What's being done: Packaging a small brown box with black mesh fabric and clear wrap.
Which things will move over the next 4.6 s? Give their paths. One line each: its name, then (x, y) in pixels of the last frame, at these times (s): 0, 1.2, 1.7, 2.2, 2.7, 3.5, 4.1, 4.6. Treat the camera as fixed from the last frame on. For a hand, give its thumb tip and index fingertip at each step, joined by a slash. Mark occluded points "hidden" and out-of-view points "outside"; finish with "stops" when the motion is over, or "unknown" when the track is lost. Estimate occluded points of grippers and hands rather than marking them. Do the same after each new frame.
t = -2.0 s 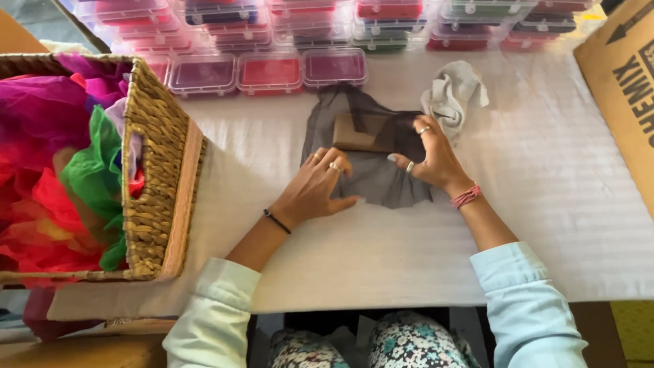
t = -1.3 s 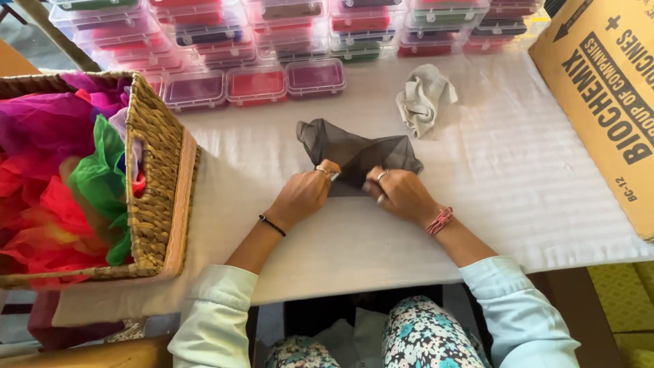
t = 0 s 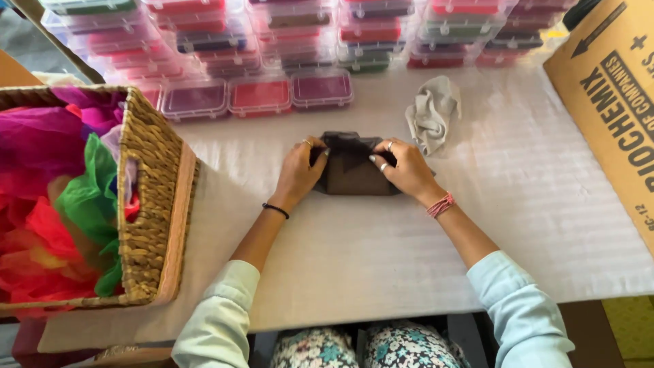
small brown box: (358, 177) (364, 175) (361, 175) (360, 180) (357, 180) (358, 200) stops
black mesh fabric: (356, 164) (356, 155) (363, 150) (369, 153) (366, 152) (365, 174) stops
left hand: (323, 155)/(321, 146) (348, 162)/(339, 161) (363, 200)/(355, 155) (362, 209)/(357, 161) (350, 213)/(344, 157) (344, 151)/(353, 153) (344, 153)/(350, 156) (343, 154)/(343, 164)
right hand: (373, 158)/(375, 152) (371, 157)/(368, 153) (394, 144)/(401, 122) (410, 123)/(408, 112) (366, 202)/(364, 159) (361, 228)/(356, 179) (358, 229)/(350, 181) (344, 230)/(354, 176)

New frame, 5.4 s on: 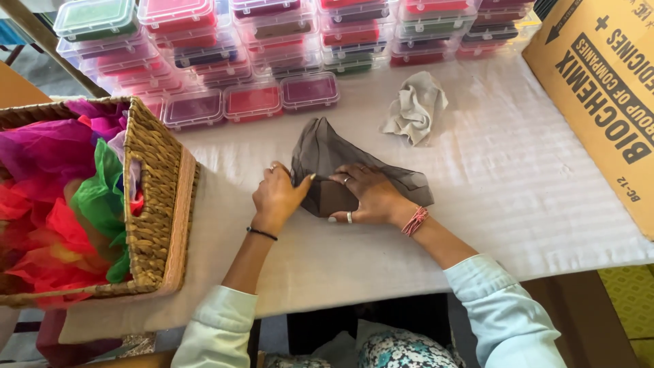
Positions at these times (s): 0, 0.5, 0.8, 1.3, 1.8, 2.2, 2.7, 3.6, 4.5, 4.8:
black mesh fabric: (342, 172) (344, 171) (334, 177) (332, 170) (333, 171) (359, 172) (357, 181) (344, 186) stops
left hand: (312, 177)/(281, 172) (297, 179)/(288, 180) (266, 179)/(259, 176) (353, 199)/(345, 188) (351, 200)/(342, 176) (362, 220)/(347, 175) (364, 222)/(349, 176) (362, 220)/(340, 175) (331, 188)/(312, 142) (324, 191)/(317, 159)
right hand: (334, 222)/(333, 178) (333, 221)/(335, 177) (333, 220)/(333, 177) (347, 215)/(337, 182) (355, 207)/(339, 160) (391, 139)/(410, 104) (372, 152)/(368, 146) (355, 210)/(355, 182) (366, 211)/(354, 185) (363, 212)/(349, 185)

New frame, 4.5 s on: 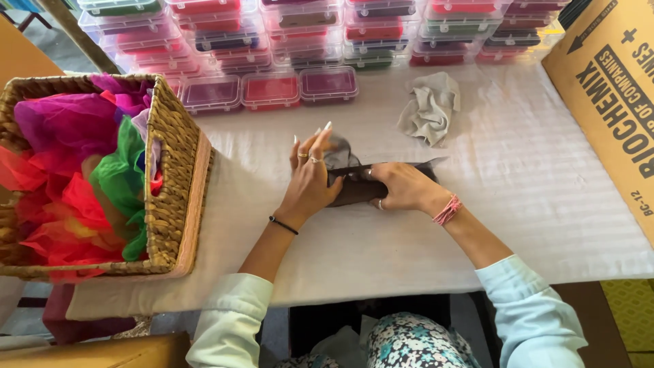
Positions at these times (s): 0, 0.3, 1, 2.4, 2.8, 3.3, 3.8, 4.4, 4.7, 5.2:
small brown box: (358, 189) (356, 188) (363, 176) (362, 174) (360, 164) (361, 162) (365, 203) (360, 194) (360, 192) (363, 180)
black mesh fabric: (360, 181) (358, 182) (358, 172) (363, 171) (359, 163) (360, 161) (369, 203) (361, 192) (361, 190) (365, 179)
left hand: (343, 179)/(328, 131) (334, 182)/(329, 150) (254, 135)/(247, 142) (351, 196)/(353, 158) (349, 189)/(348, 157) (348, 185)/(355, 154) (353, 190)/(359, 180) (348, 176)/(347, 173) (347, 174)/(345, 173) (350, 179)/(345, 175)
right hand: (376, 203)/(366, 177) (373, 204)/(360, 177) (375, 197)/(359, 168) (377, 193)/(368, 169) (390, 182)/(365, 159) (388, 183)/(367, 155) (383, 201)/(383, 186) (373, 182)/(371, 175) (364, 212)/(366, 179) (369, 203)/(366, 170)

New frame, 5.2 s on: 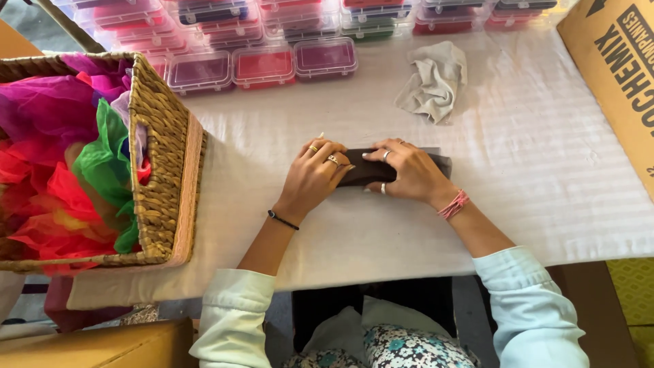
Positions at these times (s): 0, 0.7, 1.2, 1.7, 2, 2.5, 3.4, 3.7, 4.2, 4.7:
small brown box: (363, 168) (363, 156) (365, 152) (367, 153) (367, 149) (375, 144) (374, 149) (372, 149) (381, 139) (376, 134)
black mesh fabric: (365, 167) (365, 155) (367, 152) (369, 153) (369, 148) (373, 143) (372, 148) (372, 148) (378, 139) (372, 133)
left hand: (349, 167)/(343, 164) (327, 166)/(313, 136) (301, 146)/(295, 144) (324, 149)/(292, 103) (303, 146)/(311, 131) (298, 134)/(301, 132) (298, 133)/(301, 140) (276, 127)/(291, 136) (339, 154)/(352, 161) (343, 160)/(359, 147)
right hand: (369, 192)/(366, 157) (374, 178)/(375, 158) (372, 167)/(366, 146) (374, 165)/(368, 150) (378, 167)/(371, 147) (380, 160)/(378, 140) (378, 163)/(375, 143) (377, 162)/(374, 144) (384, 153)/(383, 132) (380, 149)/(385, 127)

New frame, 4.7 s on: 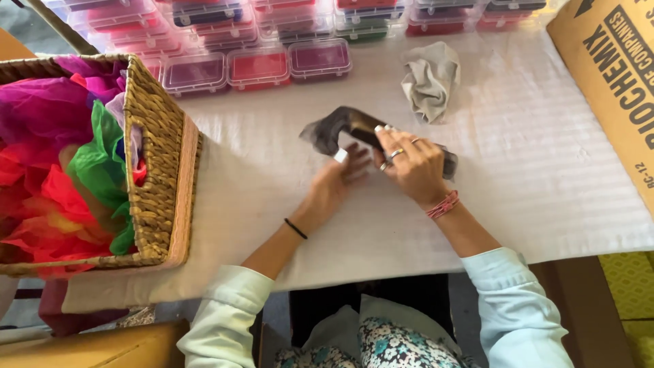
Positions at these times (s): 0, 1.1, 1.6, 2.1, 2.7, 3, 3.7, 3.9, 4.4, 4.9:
small brown box: (374, 132) (341, 147) (327, 142) (287, 127) (338, 147) (329, 146) (337, 159) (340, 162) (351, 172) (352, 173)
black mesh fabric: (370, 131) (339, 150) (328, 145) (296, 129) (338, 152) (332, 148) (333, 152) (335, 154) (346, 162) (344, 155)
left hand: (342, 158)/(357, 146) (331, 147)/(339, 146) (313, 137)/(320, 134) (279, 124)/(292, 132) (326, 145)/(330, 137) (318, 141)/(321, 135) (339, 159)/(342, 150) (343, 163)/(345, 153) (348, 167)/(348, 154) (351, 173)/(347, 157)
right hand: (378, 147)/(383, 125) (387, 141)/(394, 113) (361, 179)/(361, 184) (380, 156)/(375, 166) (367, 180)/(360, 148) (368, 176)/(368, 150) (382, 185)/(352, 164) (368, 177)/(357, 168) (368, 169)/(376, 164) (368, 169)/(372, 164)

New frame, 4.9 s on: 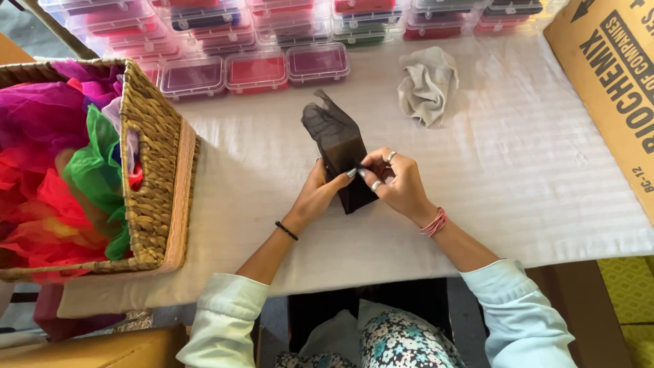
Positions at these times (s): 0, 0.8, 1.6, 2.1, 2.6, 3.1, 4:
small brown box: (349, 174) (348, 178) (367, 208) (365, 204) (363, 206) (362, 198) (345, 178)
black mesh fabric: (342, 156) (346, 166) (371, 191) (372, 188) (369, 193) (365, 193) (345, 178)
left hand: (349, 174)/(345, 158) (344, 169)/(346, 163) (368, 199)/(373, 185) (368, 188)/(373, 185) (366, 191)/(373, 182) (366, 185)/(371, 175) (340, 163)/(346, 160)
right hand: (366, 170)/(370, 165) (381, 146)/(375, 156) (367, 166)/(355, 164) (381, 156)/(368, 152) (367, 179)/(379, 163) (377, 154)/(374, 145) (363, 182)/(347, 169)

